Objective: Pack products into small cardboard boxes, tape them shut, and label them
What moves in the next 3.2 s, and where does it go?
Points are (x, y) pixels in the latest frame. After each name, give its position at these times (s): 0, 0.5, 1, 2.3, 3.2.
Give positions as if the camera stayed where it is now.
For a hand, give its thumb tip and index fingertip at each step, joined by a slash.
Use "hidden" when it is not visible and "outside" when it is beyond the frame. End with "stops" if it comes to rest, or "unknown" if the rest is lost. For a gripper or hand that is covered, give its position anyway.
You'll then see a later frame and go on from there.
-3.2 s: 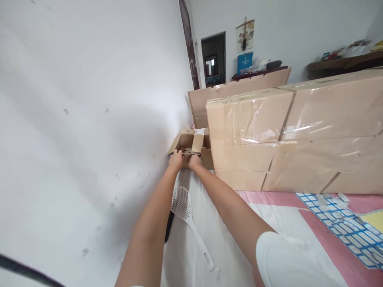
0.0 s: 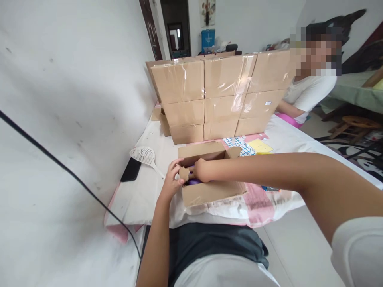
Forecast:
left hand: (184, 176)/(187, 171) (185, 176)/(191, 166) (187, 177)/(191, 171) (185, 174)/(177, 157) (188, 187)/(190, 170)

